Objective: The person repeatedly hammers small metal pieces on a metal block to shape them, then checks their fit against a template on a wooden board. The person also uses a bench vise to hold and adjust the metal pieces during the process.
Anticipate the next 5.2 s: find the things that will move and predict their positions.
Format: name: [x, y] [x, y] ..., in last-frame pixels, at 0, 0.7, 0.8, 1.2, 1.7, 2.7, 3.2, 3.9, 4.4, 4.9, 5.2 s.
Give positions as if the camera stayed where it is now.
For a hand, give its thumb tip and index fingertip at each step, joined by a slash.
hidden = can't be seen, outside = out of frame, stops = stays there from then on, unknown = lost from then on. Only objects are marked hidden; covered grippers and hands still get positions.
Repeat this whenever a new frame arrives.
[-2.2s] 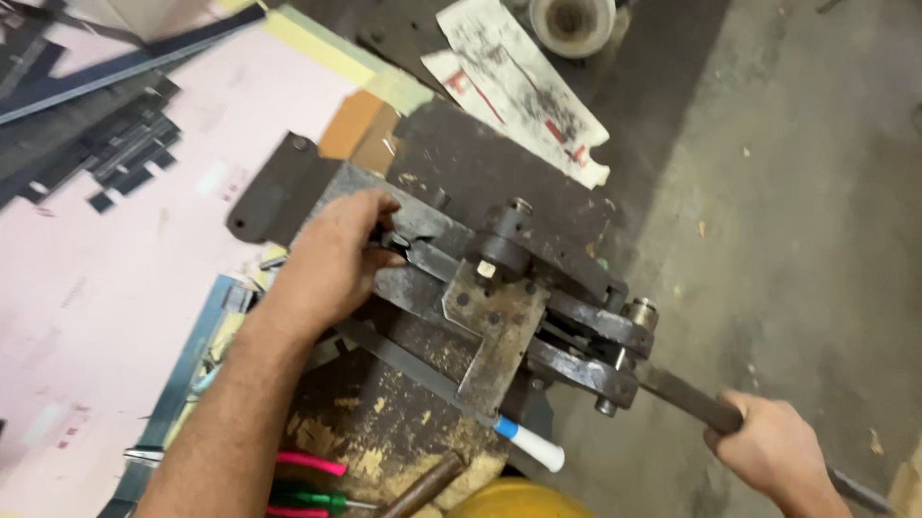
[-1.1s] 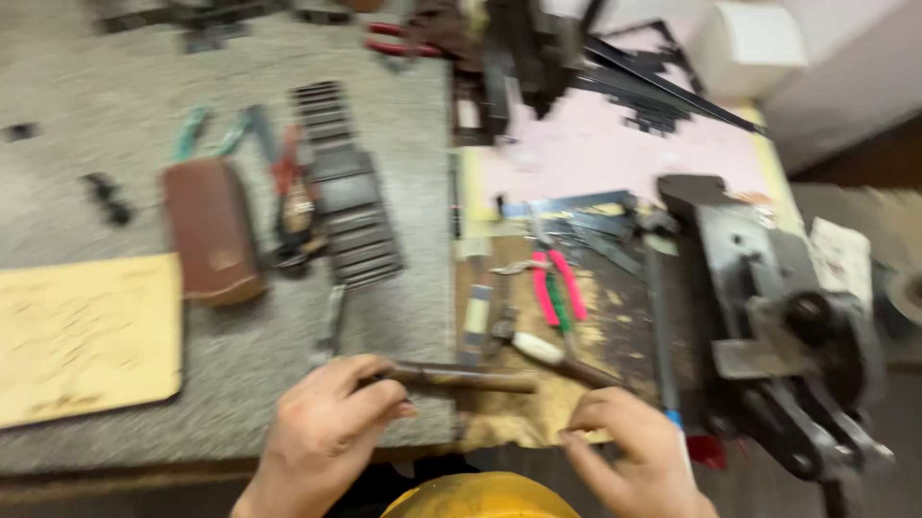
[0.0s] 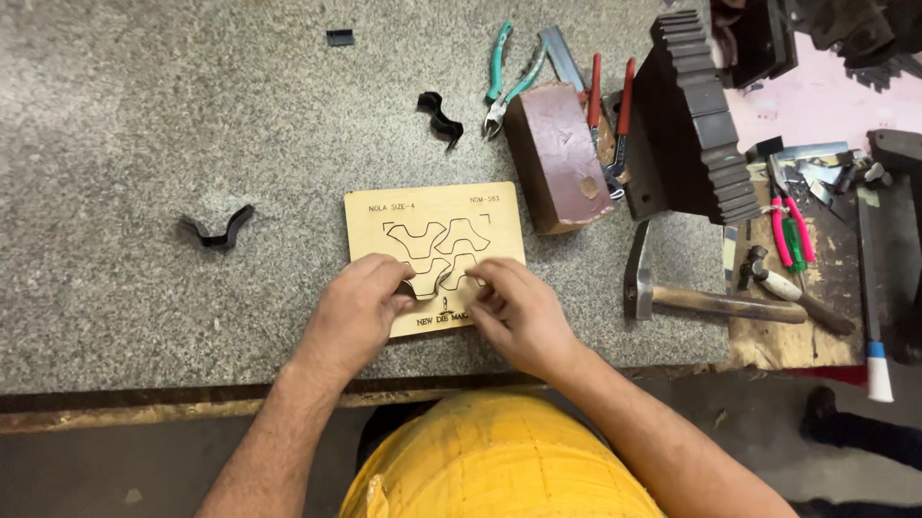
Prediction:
small bent steel strip: [428, 292] [428, 292] [428, 291] [428, 289] [428, 288] [435, 289] [431, 289] [428, 288] [432, 288] [451, 293] [538, 312]
left hand: [413, 303]/[410, 272] [414, 305]/[412, 276] [414, 302]/[412, 274] [415, 297]/[413, 270] [415, 296]/[414, 273] [421, 302]/[418, 278] [419, 295]/[419, 274] [413, 294]/[413, 277] [417, 295]/[417, 279] [446, 308]/[440, 274] [535, 330]/[535, 291]
right hand: [475, 312]/[474, 278] [457, 287]/[456, 275] [456, 286]/[455, 273] [456, 282]/[454, 270] [457, 281]/[452, 266] [461, 280]/[457, 263] [456, 282]/[455, 266] [457, 278]/[450, 259] [458, 279]/[454, 259] [473, 281]/[474, 270] [568, 313]/[576, 280]

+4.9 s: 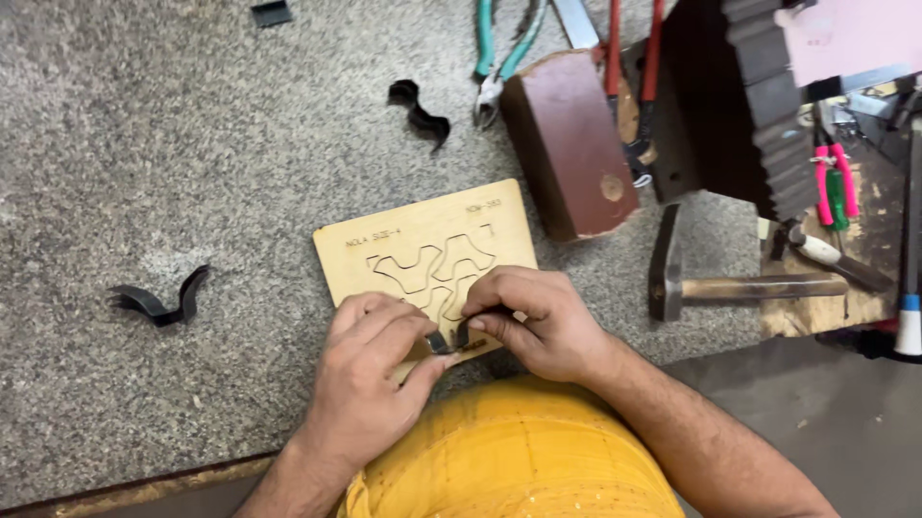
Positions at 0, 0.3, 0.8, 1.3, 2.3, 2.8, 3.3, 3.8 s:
small bent steel strip: [448, 342] [553, 354] [722, 288] [781, 200] [788, 197] [781, 196] [789, 190] [788, 230]
large cross-peen hammer with wooden handle: [728, 289] [728, 289] [707, 309] [857, 354] [894, 307] [873, 306] [881, 299] [884, 347]
left hand: [445, 360]/[432, 325] [551, 376]/[547, 330] [719, 314]/[715, 272] [781, 222]/[785, 183] [785, 215]/[795, 173] [776, 218]/[794, 173] [784, 214]/[797, 171] [781, 250]/[791, 209]
right hand: [472, 323]/[473, 311] [588, 349]/[596, 311] [748, 345]/[772, 317] [863, 424]/[853, 377] [875, 386]/outside [863, 390]/[921, 332] [865, 386]/[921, 328] [848, 395]/[916, 356]

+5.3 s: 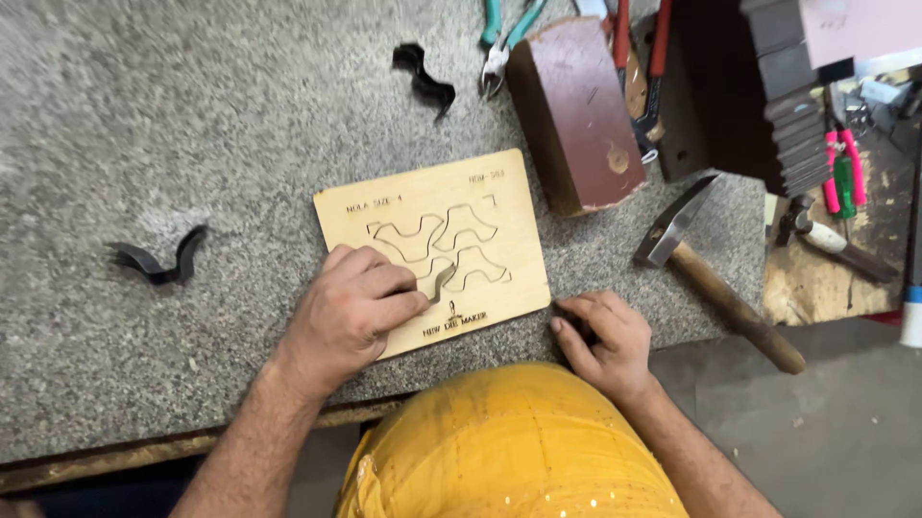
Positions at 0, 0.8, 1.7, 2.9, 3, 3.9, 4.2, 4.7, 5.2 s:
small bent steel strip: [436, 288] [443, 285] hidden [690, 189] [727, 150] [777, 98] [778, 101] [784, 91] [782, 99]
large cross-peen hammer with wooden handle: [709, 285] [709, 285] [709, 285] [676, 302] [670, 313] outside [902, 243] [859, 218] [859, 210]
left hand: [414, 308]/[423, 303] [415, 304]/[429, 301] [426, 348]/[453, 336] [671, 220]/[665, 184] [710, 176]/[707, 136] [763, 76]/[778, 67] [777, 76]/[774, 79] [782, 73]/[781, 77] [775, 78]/[790, 78]
right hand: [557, 321]/[563, 303] [556, 318]/[563, 300] [547, 318]/[551, 286] [700, 354]/[713, 318] [706, 364]/[706, 330] outside [863, 314]/outside [840, 284]/[892, 227] [828, 280]/[889, 222]

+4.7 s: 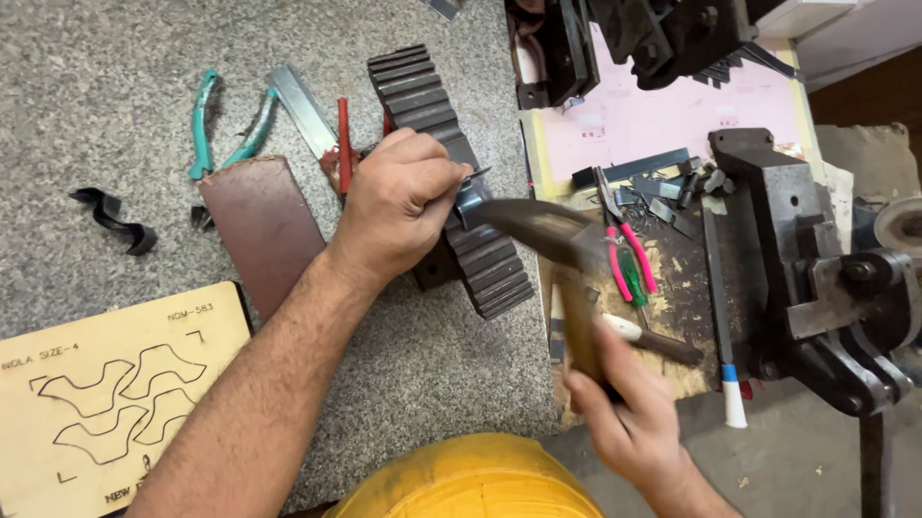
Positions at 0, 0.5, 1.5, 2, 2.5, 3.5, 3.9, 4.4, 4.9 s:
small bent steel strip: [470, 200] [470, 207] [56, 491] [58, 469] [57, 469] [70, 449] [76, 449] [127, 463] [435, 376]
large cross-peen hammer with wooden handle: [579, 317] [585, 306] [448, 382] [455, 399] [455, 399] [455, 399] [455, 399] [447, 407] [553, 449]
left hand: [464, 183]/[460, 188] [459, 187]/[468, 188] [15, 515]/[15, 510] [50, 496]/[40, 482] [53, 501]/[36, 492] [57, 483]/[43, 479] [61, 482]/[51, 476] [125, 510]/[115, 495] [434, 413]/[425, 398]
right hand: [582, 385]/[610, 325] [577, 379]/[611, 317] [492, 420]/[483, 385] [323, 488]/[320, 469] [294, 475]/[293, 473] [287, 468]/[289, 462] [291, 466]/[295, 463] [448, 447]/[469, 417] outside/[588, 484]

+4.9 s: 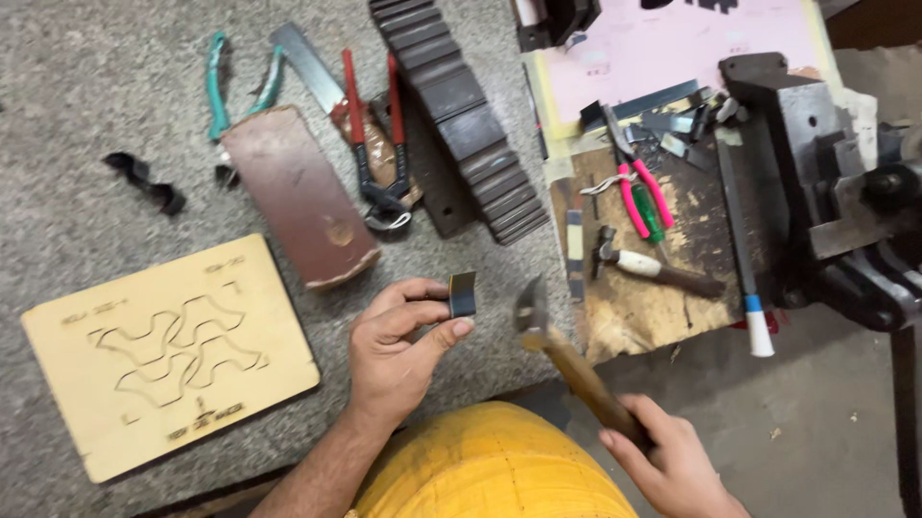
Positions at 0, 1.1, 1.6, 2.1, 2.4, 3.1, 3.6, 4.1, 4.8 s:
small bent steel strip: [461, 295] [511, 226] [511, 226] [520, 221] [519, 216] [518, 228] [466, 285] [190, 379] [158, 385]
large cross-peen hammer with wooden handle: [579, 377] [641, 333] [633, 331] [641, 336] [627, 336] [620, 341] [651, 364] [531, 322] [535, 331]
left hand: [463, 329]/[454, 316] [522, 249]/[511, 246] [524, 251]/[515, 250] [529, 251]/[516, 250] [528, 248]/[518, 248] [532, 253]/[517, 257] [475, 317]/[460, 307] [189, 408]/[178, 396] [153, 415]/[139, 385]
right hand: [604, 436]/[615, 404] [650, 422]/[683, 349] [648, 423]/[682, 350] [662, 430]/[694, 360] [653, 430]/[681, 364] [647, 427]/[672, 365] [661, 419]/[687, 372] [584, 380]/[590, 338] [391, 388]/[396, 376]

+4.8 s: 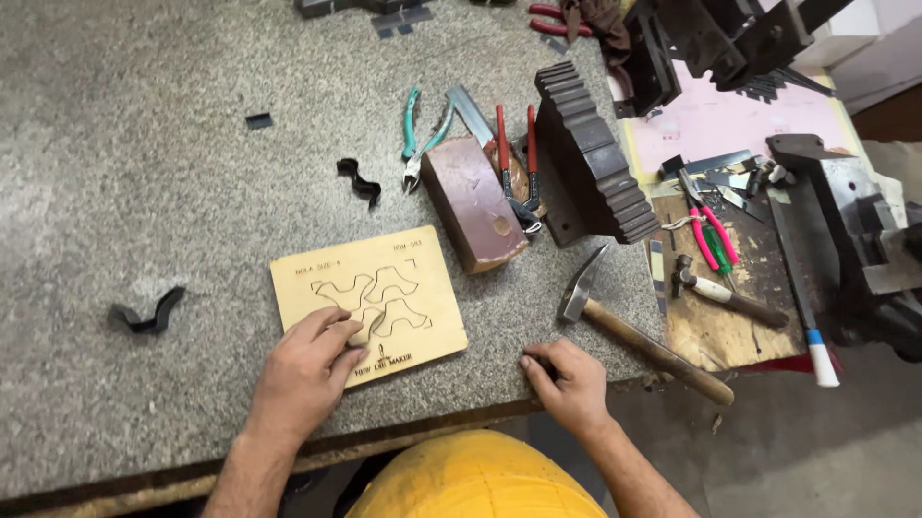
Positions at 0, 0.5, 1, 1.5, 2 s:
left hand: [363, 352]/[356, 328] [361, 347]/[355, 324] [362, 352]/[358, 341] [365, 344]/[363, 335] [360, 349]/[363, 346]
right hand: [524, 361]/[528, 351] [524, 354]/[532, 350] [525, 347]/[532, 343] [526, 341]/[533, 339] [530, 348]/[538, 343]

